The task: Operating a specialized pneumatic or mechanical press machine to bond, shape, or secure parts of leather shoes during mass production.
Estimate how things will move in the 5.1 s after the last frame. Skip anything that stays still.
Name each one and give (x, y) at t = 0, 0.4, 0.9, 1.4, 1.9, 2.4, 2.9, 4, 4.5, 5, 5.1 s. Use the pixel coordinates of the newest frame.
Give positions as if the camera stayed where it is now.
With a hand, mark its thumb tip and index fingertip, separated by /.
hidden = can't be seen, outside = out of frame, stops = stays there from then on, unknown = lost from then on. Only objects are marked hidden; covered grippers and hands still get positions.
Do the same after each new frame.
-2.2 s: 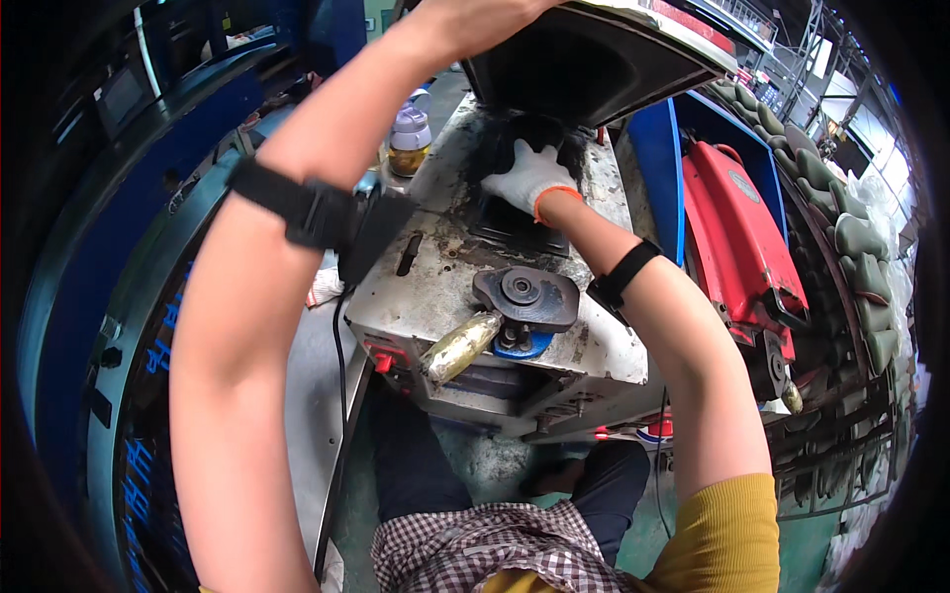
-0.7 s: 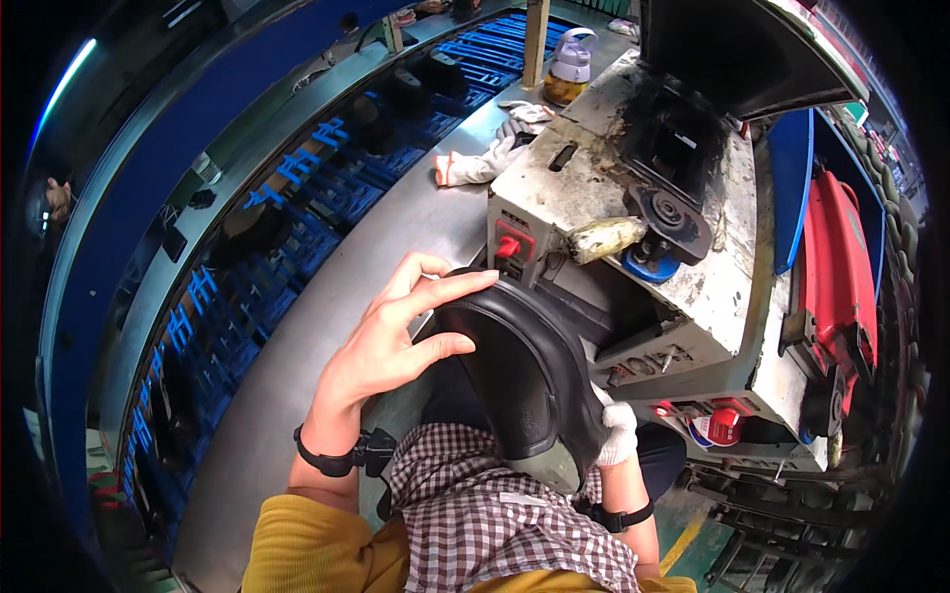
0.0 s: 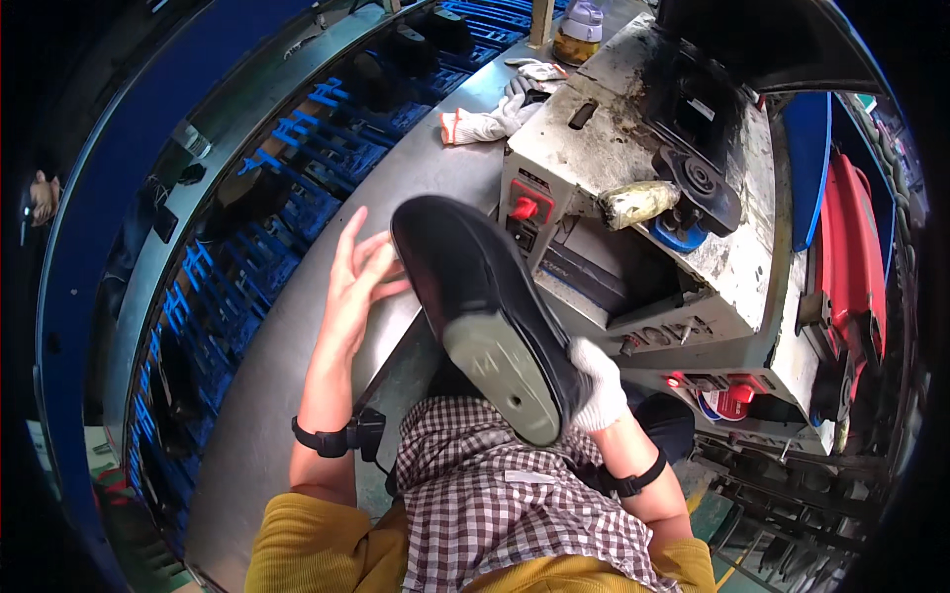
black leather shoe on green last: (487, 311) (448, 259) (344, 159) (320, 98) (321, 90) (321, 90) hidden hidden hidden hidden hidden
black leather shoe on green last: (245, 200) (245, 200) (245, 200) (245, 200) (256, 196) (232, 217) (426, 125) (707, 89) (740, 93) hidden hidden
red press lid with black handle: (772, 37) (772, 37) (772, 37) (772, 37) (772, 37) (772, 37) (772, 37) (762, 11) (734, 24) (703, 100) (704, 96)
left hand: (391, 254)/(371, 216) (362, 259)/(421, 255) (331, 182)/(361, 183) (336, 97)/(320, 99) (244, 166)/(219, 196) (214, 196)/(207, 232) (352, 124)/(406, 105) unknown
right hand: (577, 339)/(525, 319) (503, 256)/(463, 244) (523, 241)/(508, 214) (587, 289)/(577, 278) (591, 304)/(582, 296) (577, 311)/(565, 298) (579, 175)/(561, 128) (674, 79)/(705, 85) (687, 299)/(643, 265) (629, 235)/(572, 189) (645, 225)/(593, 185)

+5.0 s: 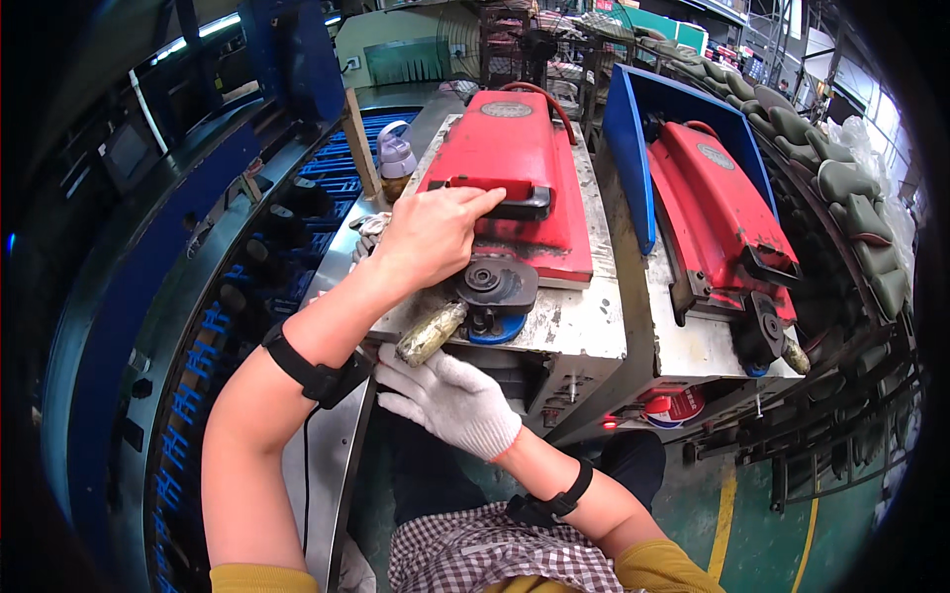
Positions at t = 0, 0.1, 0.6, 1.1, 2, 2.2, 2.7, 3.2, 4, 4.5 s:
black leather shoe on green last: hidden hidden hidden hidden (711, 226) (712, 217) (744, 275) (583, 409) (475, 462) (442, 468)
red press lid with black handle: (508, 178) (506, 174) (510, 175) (493, 192) stops
red press lid with black handle: (720, 211) (720, 211) (720, 211) (720, 211) (795, 139) (795, 137) (789, 127) (716, 124) stops
cam locking lever with taped handle: (432, 332) (431, 331) (552, 318) hidden hidden hidden hidden (542, 317) stops
cam locking lever with taped handle: (794, 356) (794, 356) (794, 356) (788, 348) (760, 374) stops
left hand: (470, 215)/(501, 191) (466, 211)/(496, 187) (464, 223)/(499, 192) (642, 272)/(662, 224) (810, 129)/(796, 77) (818, 127)/(792, 74) (811, 85)/(787, 34) (512, 386)/(515, 300) (389, 444)/(392, 399) (338, 405)/(357, 394)
right hand: (445, 358)/(398, 339) (452, 344)/(401, 334) (638, 328)/(581, 313) (794, 339)/(794, 333) (730, 249)/(744, 221) (703, 239)/(729, 209) (808, 269)/(776, 268) (678, 469)/(626, 423) (566, 468)/(531, 472) (523, 439)/(470, 452)

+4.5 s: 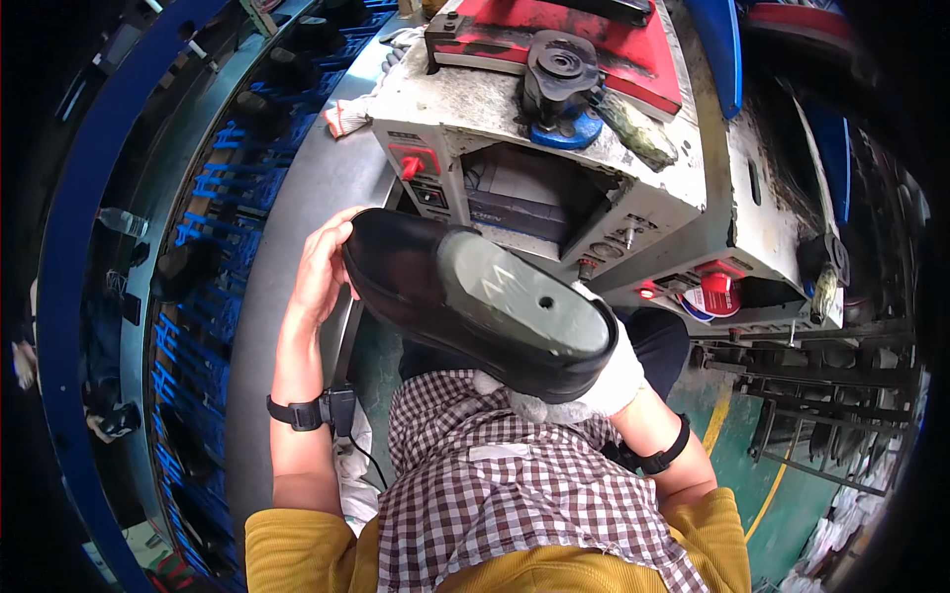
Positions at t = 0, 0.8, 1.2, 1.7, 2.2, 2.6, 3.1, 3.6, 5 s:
black leather shoe on green last: (478, 304) (451, 280) (396, 229) (204, 160) (210, 143) (203, 149) (203, 149) hidden hidden
black leather shoe on green last: (190, 268) (190, 268) (190, 268) (190, 268) (190, 268) (177, 278) (187, 263) (333, 151) (790, 120)
red press lid with black handle: (816, 44) (816, 44) (816, 44) (816, 44) (816, 44) (816, 44) (816, 44) (816, 44) (871, 91)
left hand: (350, 223)/(374, 213) (335, 208)/(359, 200) (321, 279)/(381, 238) (245, 178)/(263, 174) (230, 145)/(210, 158) (160, 247)/(147, 283) (174, 277)/(185, 263) (291, 282)/(314, 205) unknown
right hand: (575, 283)/(509, 289) (530, 306)/(481, 285) (488, 277)/(458, 230) (460, 225)/(442, 198) (502, 256)/(497, 245) (493, 258)/(487, 252) (485, 265)/(479, 253) (387, 330)/(405, 173) (793, 162)/(805, 132)

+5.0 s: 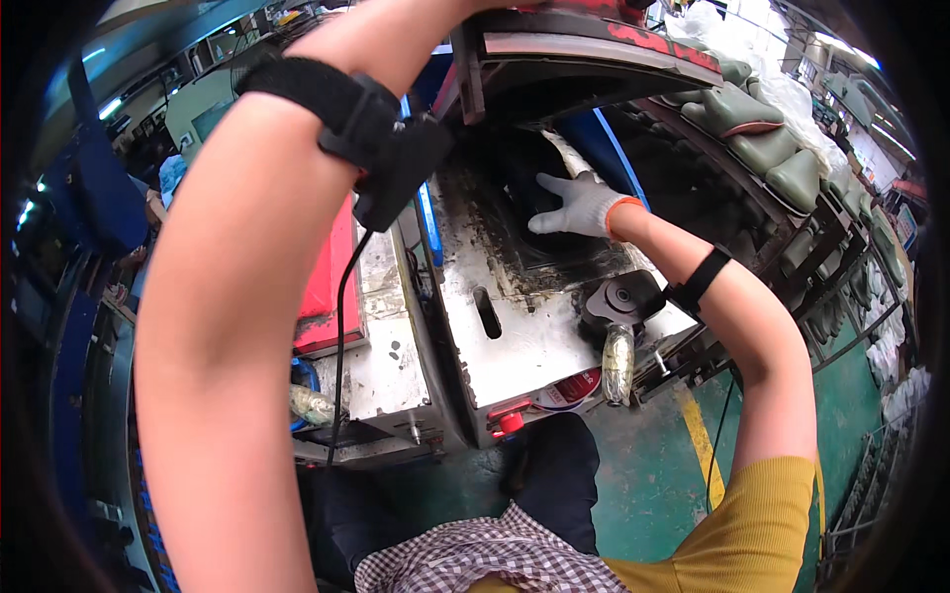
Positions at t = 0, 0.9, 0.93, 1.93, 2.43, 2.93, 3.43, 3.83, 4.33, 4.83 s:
red press lid with black handle: (327, 267) (327, 267) (327, 267) (291, 235) (293, 238) (289, 238) (286, 237) (283, 241) stops
red press lid with black handle: (586, 52) (539, 171) (538, 172) (527, 173) stops
cam locking lever with taped handle: (312, 405) (312, 405) (312, 405) (309, 393) (318, 386) (320, 388) (317, 384) (321, 390) (325, 405) (256, 429)
cam locking lever with taped handle: (617, 365) (629, 346) (630, 341) (671, 319) stops
left hand: outside (571, 267)/(585, 219) (571, 267)/(584, 220) (268, 283)/(261, 270) (300, 294)/(283, 278) (301, 293)/(282, 278) (297, 294)/(278, 281) (293, 298)/(273, 286) (295, 295)/(278, 281) (287, 282)/(278, 293)
right hand: (538, 230)/(546, 177) (615, 377)/(614, 362) (624, 374)/(622, 361) (317, 403)/(300, 357) (308, 395)/(298, 360) (312, 395)/(300, 357) (310, 396)/(298, 359) (307, 396)/(296, 365) (305, 386)/(296, 377) (248, 476)/(234, 410)

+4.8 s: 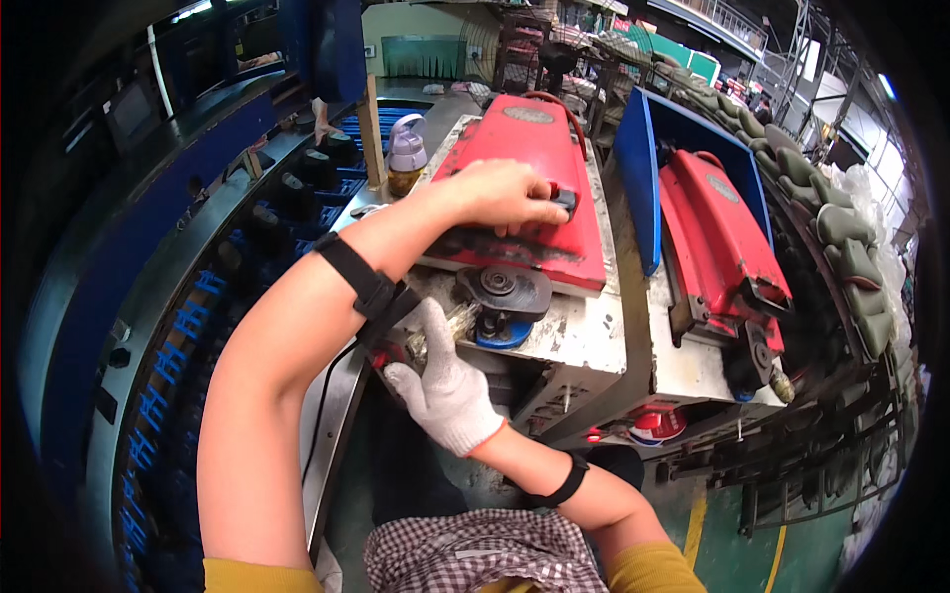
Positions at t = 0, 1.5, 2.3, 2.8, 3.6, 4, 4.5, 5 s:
black leather shoe on green last: hidden (562, 323) (424, 465) (405, 461) (222, 397) (218, 307) (197, 295) (197, 295)
red press lid with black handle: (520, 181) (529, 79) stops
left hand: (560, 219)/(529, 222) (405, 293)/(390, 223) (404, 478)/(345, 397) (392, 453)/(340, 392) (281, 411)/(303, 394) (239, 279)/(236, 292) (204, 303)/(178, 305) (151, 383)/(141, 426)
right hand: (395, 373)/(434, 300) (688, 394)/(634, 341) (525, 459)/(484, 446) (495, 454)/(456, 463) (332, 403)/(327, 364) (408, 413)/(407, 383) (436, 438)/(428, 423) (427, 444)/(417, 426)

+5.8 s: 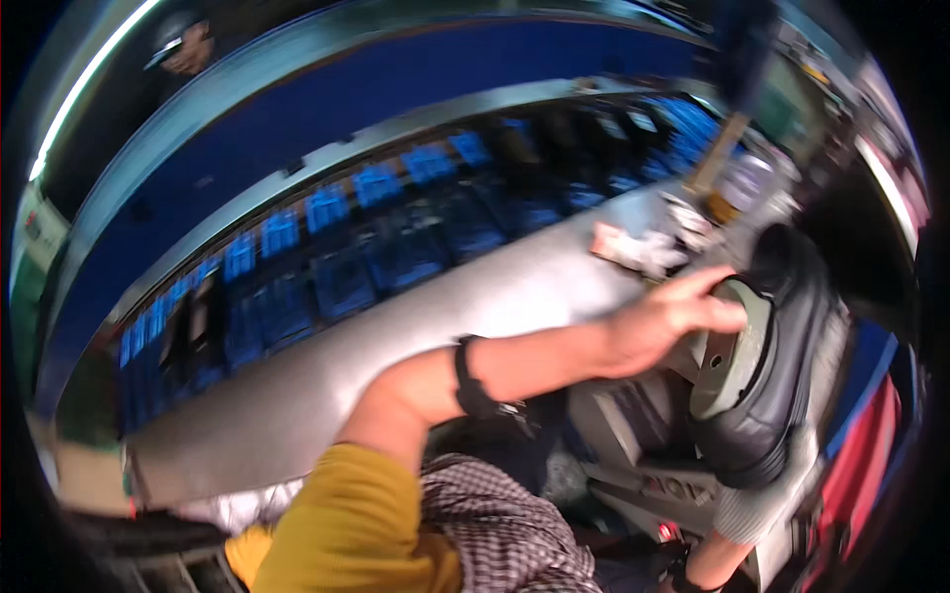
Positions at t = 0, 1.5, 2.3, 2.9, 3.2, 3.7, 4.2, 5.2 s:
black leather shoe on green last: hidden hidden hidden hidden hidden (853, 467) (844, 492) (685, 535)
red press lid with black handle: (861, 230) (823, 309) (815, 314) (828, 332) stops
cam locking lever with taped handle: (724, 380) (724, 380) (772, 441) stops
left hand: (730, 311)/(734, 277) (859, 295)/(856, 285) (796, 323)/(798, 315) (823, 518)/(851, 514) (824, 525)/(841, 528) unknown
right hand: (788, 422)/(784, 371) (704, 454)/(676, 429) (776, 501)/(767, 455) (788, 590)/(779, 592) (757, 585)/(780, 588) (829, 492)/(854, 482) (869, 482)/(861, 477) outside/(671, 539)

